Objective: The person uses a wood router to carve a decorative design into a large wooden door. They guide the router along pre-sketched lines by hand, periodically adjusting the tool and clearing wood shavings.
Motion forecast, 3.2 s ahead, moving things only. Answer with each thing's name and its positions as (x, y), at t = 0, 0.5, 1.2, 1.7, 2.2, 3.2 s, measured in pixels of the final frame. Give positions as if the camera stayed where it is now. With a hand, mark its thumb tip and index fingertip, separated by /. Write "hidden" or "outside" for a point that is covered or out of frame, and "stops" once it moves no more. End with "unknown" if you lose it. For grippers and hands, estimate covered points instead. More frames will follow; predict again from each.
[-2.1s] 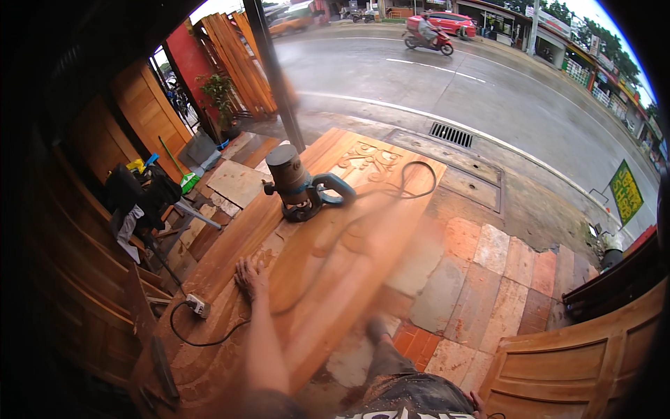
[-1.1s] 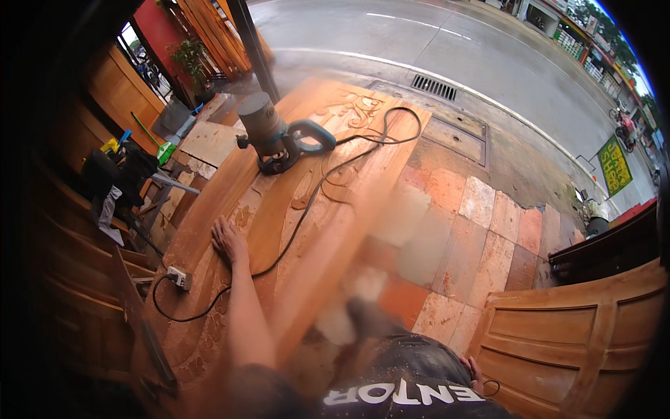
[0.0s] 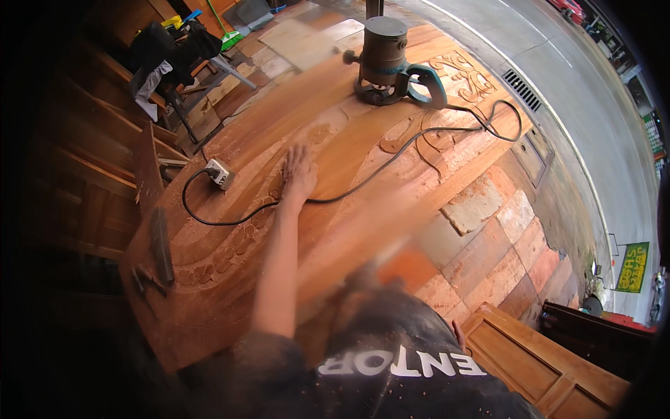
left hand: (310, 161)/(303, 145) (203, 266)/(190, 260) (198, 259)/(185, 260) (194, 261)/(181, 259) (199, 257)/(185, 256) (197, 256)/(184, 256)

